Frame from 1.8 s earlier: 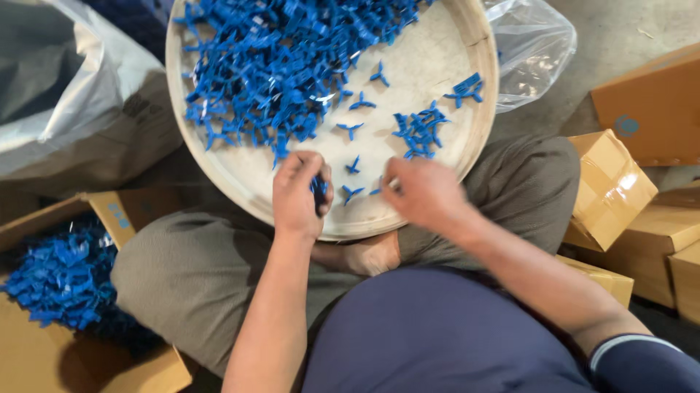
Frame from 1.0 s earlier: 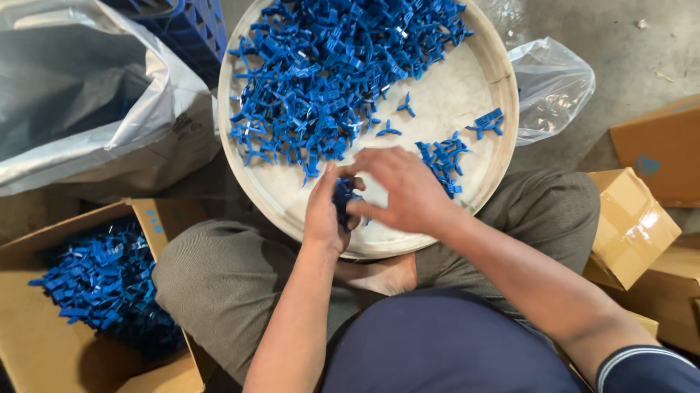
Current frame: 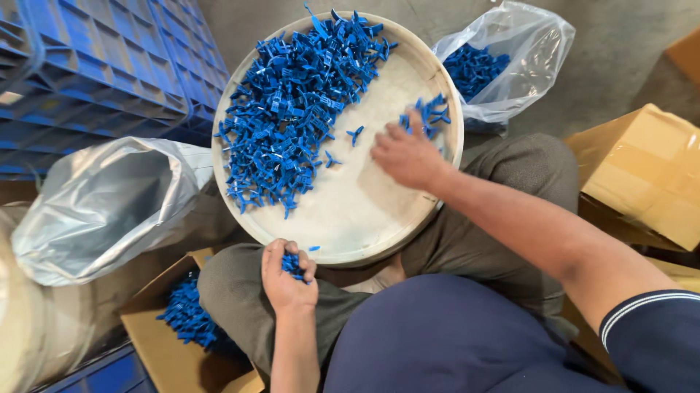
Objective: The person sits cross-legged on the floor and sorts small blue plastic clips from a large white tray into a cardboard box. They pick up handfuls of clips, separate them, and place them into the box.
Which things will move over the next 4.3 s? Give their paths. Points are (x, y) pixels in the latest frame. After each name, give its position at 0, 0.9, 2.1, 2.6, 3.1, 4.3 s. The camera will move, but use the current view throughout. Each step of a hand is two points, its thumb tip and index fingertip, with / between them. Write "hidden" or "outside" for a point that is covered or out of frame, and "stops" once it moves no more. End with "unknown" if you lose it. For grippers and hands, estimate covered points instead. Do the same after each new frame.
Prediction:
handful of blue plastic clips: (292, 265) (309, 268) (309, 251) (315, 241) (316, 235) (315, 245)
large heap of blue plastic clips: (295, 109) (295, 109) (296, 125) (286, 143) (312, 132) (293, 165)
left hand: (277, 246)/(281, 246) (300, 243)/(301, 245) (307, 233)/(309, 237) (311, 222)/(312, 226) (317, 218)/(318, 224) (311, 228)/(307, 227)
right hand: (380, 163)/(379, 156) (340, 166)/(341, 154) (354, 55)/(362, 37) (342, 185)/(343, 157) (360, 53)/(366, 54) (370, 153)/(374, 148)

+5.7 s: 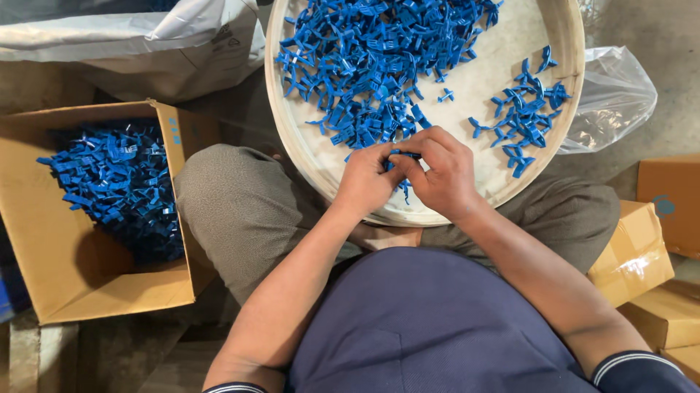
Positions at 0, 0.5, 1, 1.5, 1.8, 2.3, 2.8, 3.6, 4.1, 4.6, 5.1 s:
handful of blue plastic clips: (390, 163) (392, 166) (389, 165) (381, 163) (375, 165) (377, 166) (368, 155) (378, 162) (377, 166) (370, 166) (352, 153)
blue plastic clip: (406, 155) (473, 129) (484, 124) hidden hidden hidden hidden hidden hidden hidden hidden
blue plastic clip: hidden hidden (426, 160) (465, 156) (452, 153) (433, 135) hidden hidden hidden hidden hidden
left hand: (410, 168)/(408, 156) (416, 171)/(414, 165) (399, 147)/(402, 155) (377, 136)/(389, 142) (368, 130)/(384, 129) (367, 130)/(384, 135) (355, 123)/(377, 131) (366, 125)/(390, 140) (374, 132)/(390, 143) (354, 128)/(380, 138) (348, 120)/(351, 123)
right hand: (398, 157)/(403, 148) (469, 108)/(468, 110) (404, 167)/(412, 158) (457, 132)/(454, 135) (455, 128)/(450, 133) (396, 135)/(399, 113) (507, 110)/(518, 97) (478, 125)/(448, 108) (455, 99)/(451, 84) (414, 132)/(412, 115) (416, 189)/(413, 165)

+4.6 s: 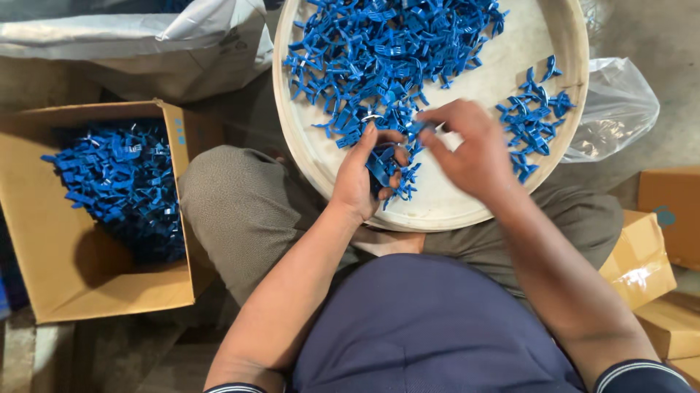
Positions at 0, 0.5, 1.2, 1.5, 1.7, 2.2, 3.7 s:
handful of blue plastic clips: (382, 167) (365, 153) outside hidden hidden hidden hidden
left hand: (367, 127)/(393, 139) (363, 119)/(365, 122) outside (390, 142)/(381, 122) (434, 199)/(430, 175) (439, 185)/(431, 164) (424, 153)/(430, 140)
right hand: (428, 136)/(427, 118) (425, 193)/(424, 169) (451, 163)/(457, 156) (502, 146)/(494, 144) (508, 157)/(524, 138) (493, 180)/(493, 171) (452, 181)/(464, 177)

